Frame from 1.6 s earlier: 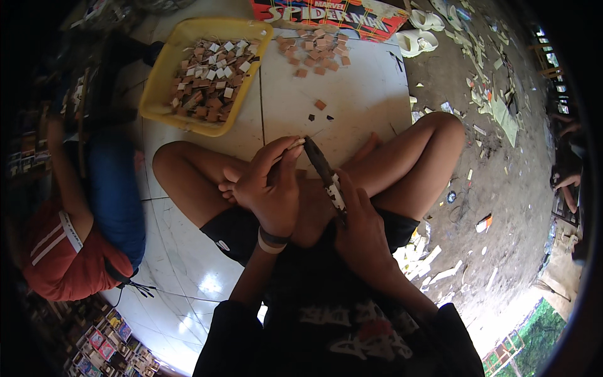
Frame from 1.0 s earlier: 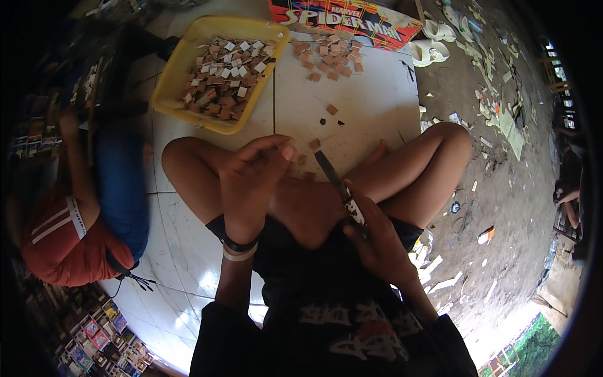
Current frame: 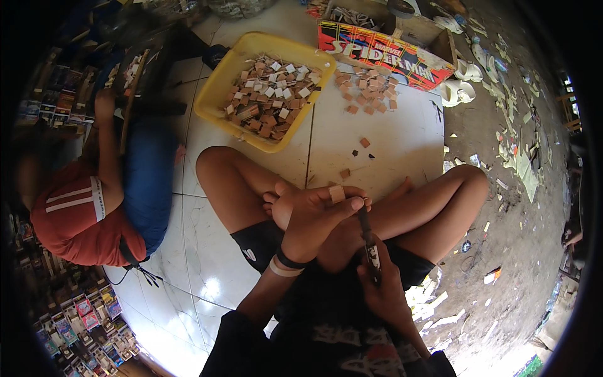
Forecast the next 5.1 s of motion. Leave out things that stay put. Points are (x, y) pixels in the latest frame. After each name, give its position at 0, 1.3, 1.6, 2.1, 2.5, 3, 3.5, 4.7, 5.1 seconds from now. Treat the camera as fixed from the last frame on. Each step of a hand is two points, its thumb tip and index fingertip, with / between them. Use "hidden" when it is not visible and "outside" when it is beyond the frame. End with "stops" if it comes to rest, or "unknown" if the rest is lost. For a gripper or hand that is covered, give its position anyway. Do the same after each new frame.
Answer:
dark metal pliers with worn handles: (368, 240) (370, 235) (372, 236) (377, 232) (388, 227) (405, 220) (393, 213) (409, 209) (406, 200)
small wooden square with wire: (337, 194) (356, 200) (356, 203) (363, 198) (382, 195) hidden hidden hidden hidden
left hand: (359, 202)/(362, 192) (352, 206)/(356, 194) (351, 206)/(356, 195) (356, 203)/(362, 191) (374, 199)/(381, 189) (343, 175)/(326, 156) (341, 194)/(336, 164) (342, 188)/(338, 159) (351, 179)/(358, 166)
right hand: (362, 269)/(368, 238) (366, 281)/(360, 250) (364, 284)/(361, 244) (367, 279)/(365, 239) (366, 260)/(377, 235) (392, 241)/(394, 228) (383, 238)/(385, 219) (399, 232)/(401, 213) (397, 226)/(398, 203)

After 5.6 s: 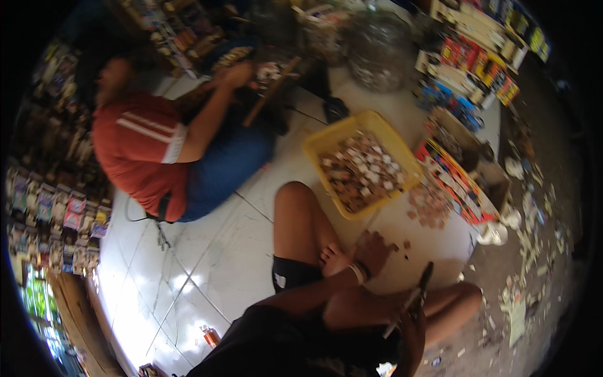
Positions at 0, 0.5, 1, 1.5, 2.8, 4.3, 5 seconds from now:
dark metal pliers with worn handles: (416, 292) (398, 294) (386, 297) (387, 295) (378, 291) (384, 299) (386, 299)
small wooden square with wire: hidden (383, 248) (373, 247) (383, 261) (380, 258) (376, 247) (379, 256)
left hand: (381, 257)/(392, 246) (384, 254)/(385, 243) (374, 253)/(375, 241) (380, 266)/(381, 255) (378, 260)/(380, 253) (380, 251)/(379, 245) (388, 265)/(387, 253)
right hand: (402, 309)/(407, 300) (380, 314)/(385, 309) (364, 320)/(376, 306) (367, 321)/(383, 302) (369, 316)/(391, 289) (369, 318)/(391, 293) (370, 319)/(393, 294)

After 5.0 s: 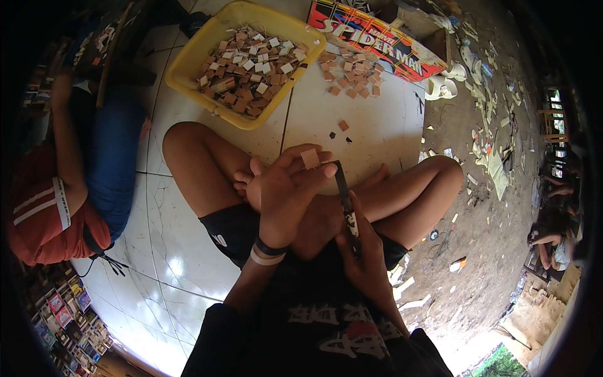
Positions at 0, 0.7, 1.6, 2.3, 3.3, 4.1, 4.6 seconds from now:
dark metal pliers with worn handles: (347, 205) (343, 217) (354, 217) (361, 218) (370, 211) (347, 208) (349, 207)
small wooden square with wire: (310, 158) (314, 155) (336, 174) (332, 185) hidden hidden hidden
small wooden square with wire: hidden hidden hidden hidden (314, 145) (325, 163) (326, 168)
left hand: (326, 165)/(318, 149) (317, 164)/(318, 155) (336, 188)/(340, 168) (333, 192)/(333, 176) (320, 155)/(317, 142) (323, 170)/(317, 157) (322, 174)/(320, 162)
right hand: (339, 236)/(352, 195) (342, 254)/(337, 228) (354, 261)/(343, 230) (353, 245)/(358, 227) (358, 238)/(361, 216) (338, 246)/(343, 216) (339, 244)/(345, 215)

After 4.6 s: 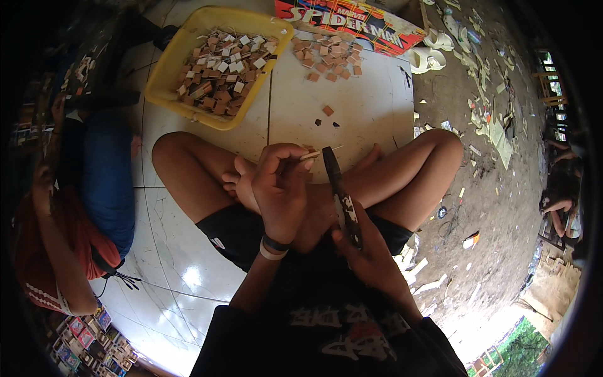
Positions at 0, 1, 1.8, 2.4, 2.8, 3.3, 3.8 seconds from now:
dark metal pliers with worn handles: (340, 193) (348, 194) (340, 203) (344, 207) (344, 207) (341, 221) (347, 211)
small wooden square with wire: (309, 156) (288, 144) (301, 152) (311, 159) stops
left hand: (307, 163)/(301, 151) (293, 152)/(290, 140) (304, 156)/(301, 146) (327, 170)/(314, 147) (327, 172)/(313, 146) (321, 172)/(328, 157) (307, 164)/(309, 153)
right hand: (334, 233)/(338, 202) (348, 226)/(353, 183) (332, 236)/(345, 194) (336, 239)/(346, 201) (336, 238)/(346, 200) (344, 261)/(328, 248) (343, 248)/(342, 213)

